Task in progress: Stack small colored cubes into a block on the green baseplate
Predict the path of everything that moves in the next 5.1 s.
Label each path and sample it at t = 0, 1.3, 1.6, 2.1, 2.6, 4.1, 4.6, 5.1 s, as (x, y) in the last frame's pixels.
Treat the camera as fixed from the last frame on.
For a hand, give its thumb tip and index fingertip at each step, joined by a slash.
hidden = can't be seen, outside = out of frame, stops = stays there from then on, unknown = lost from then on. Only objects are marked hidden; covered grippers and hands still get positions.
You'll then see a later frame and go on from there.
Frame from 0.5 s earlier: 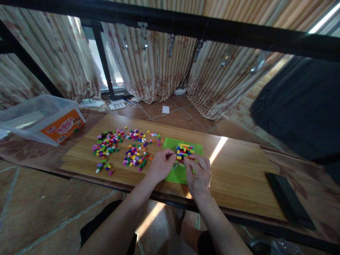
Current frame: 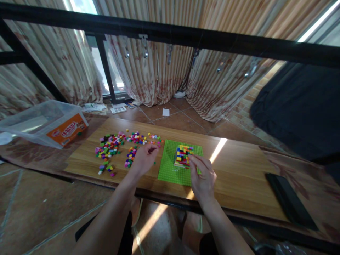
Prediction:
left hand: (158, 150)/(160, 151) (179, 155)/(179, 153) (183, 157)/(183, 158) (186, 160)/(186, 160) (172, 154)/(174, 153) (177, 156)/(179, 155) (177, 157)/(179, 156) (165, 148)/(167, 148)
right hand: (192, 162)/(189, 157) (187, 164)/(184, 159) (182, 165)/(180, 160) (185, 163)/(183, 160) (190, 161)/(188, 160) (189, 163)/(185, 162) (189, 163)/(186, 162) (197, 161)/(194, 158)

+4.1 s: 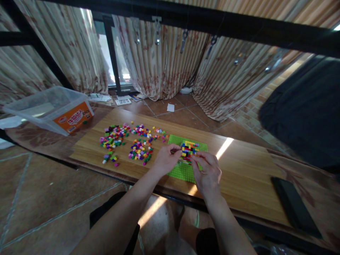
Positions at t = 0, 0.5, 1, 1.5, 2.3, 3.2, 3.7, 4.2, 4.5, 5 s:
small green cube: hidden hidden hidden (158, 158) (183, 154) hidden hidden hidden hidden hidden
left hand: (181, 152)/(183, 151) (181, 152)/(183, 152) (170, 142)/(172, 142) (145, 130)/(146, 132) (165, 142)/(167, 143) (176, 149)/(179, 150) stops
right hand: (194, 159)/(190, 158) (193, 159)/(190, 158) (202, 158)/(199, 154) (163, 161)/(159, 157) (187, 155)/(182, 152) (197, 158)/(193, 156) (196, 156)/(191, 156) (197, 156)/(191, 156) (197, 157)/(194, 146) (196, 157)/(195, 147)

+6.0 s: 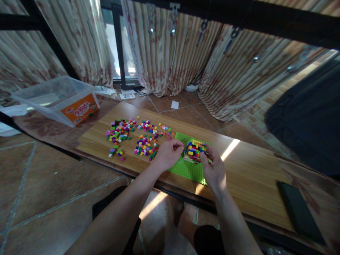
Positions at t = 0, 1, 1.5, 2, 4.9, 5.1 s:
multicolored cube block: (195, 151) (194, 151) (194, 153) (195, 158) stops
green baseplate: (191, 159) (191, 159) (191, 164) (192, 170) stops
left hand: (182, 148)/(185, 149) (189, 160)/(186, 138) (191, 164)/(188, 143) (190, 168)/(190, 147) unknown
right hand: (202, 153)/(204, 144) (207, 149)/(198, 147) (191, 162)/(201, 143) (190, 167)/(202, 145) (191, 167)/(197, 150) (193, 167)/(199, 150)

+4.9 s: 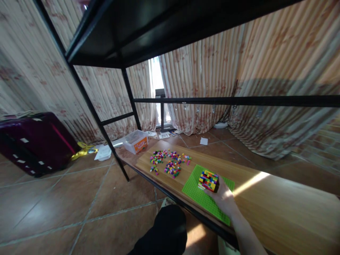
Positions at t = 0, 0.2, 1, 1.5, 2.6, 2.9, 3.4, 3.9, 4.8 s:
multicolored cube block: (209, 181) (211, 181) (214, 186) (216, 187) (215, 186) (214, 185) stops
bunch of loose colored cubes: (178, 157) (178, 157) (178, 157) (180, 158) (176, 161) (175, 166) (173, 162) stops
right hand: (207, 188)/(213, 175) (209, 189)/(216, 176) (213, 192)/(220, 178) (212, 190)/(221, 179) (211, 191)/(220, 178) stops

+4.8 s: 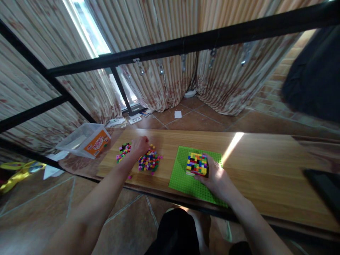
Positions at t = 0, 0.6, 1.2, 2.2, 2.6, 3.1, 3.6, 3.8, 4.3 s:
left hand: (146, 143)/(148, 142) (186, 159)/(183, 155) (191, 149)/(190, 146) (202, 157)/(200, 156) (197, 151)/(195, 151) (186, 148)/(185, 147) (187, 150)/(192, 149) (189, 151)/(194, 150) (190, 152)/(195, 152)
right hand: (197, 174)/(201, 155) (195, 174)/(199, 153) (197, 176)/(201, 152) (201, 153)/(200, 154) (203, 152)/(203, 152) (198, 153)/(196, 153) (195, 152)/(193, 151) stops

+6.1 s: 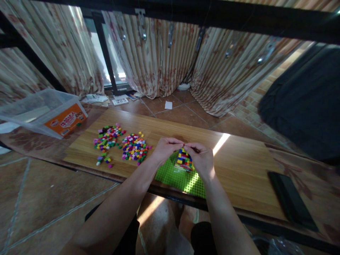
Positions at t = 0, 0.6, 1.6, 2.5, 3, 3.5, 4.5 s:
left hand: (185, 146)/(185, 145) (184, 146)/(184, 145) (163, 138)/(167, 138) (175, 141)/(177, 142) (192, 148)/(196, 148) (192, 147)/(196, 147) (181, 145)/(185, 141)
right hand: (185, 146)/(184, 146) (184, 146)/(183, 146) (201, 141)/(198, 143) (197, 145)/(197, 143) (195, 147)/(194, 144) (196, 147)/(194, 145) (187, 148)/(187, 148)

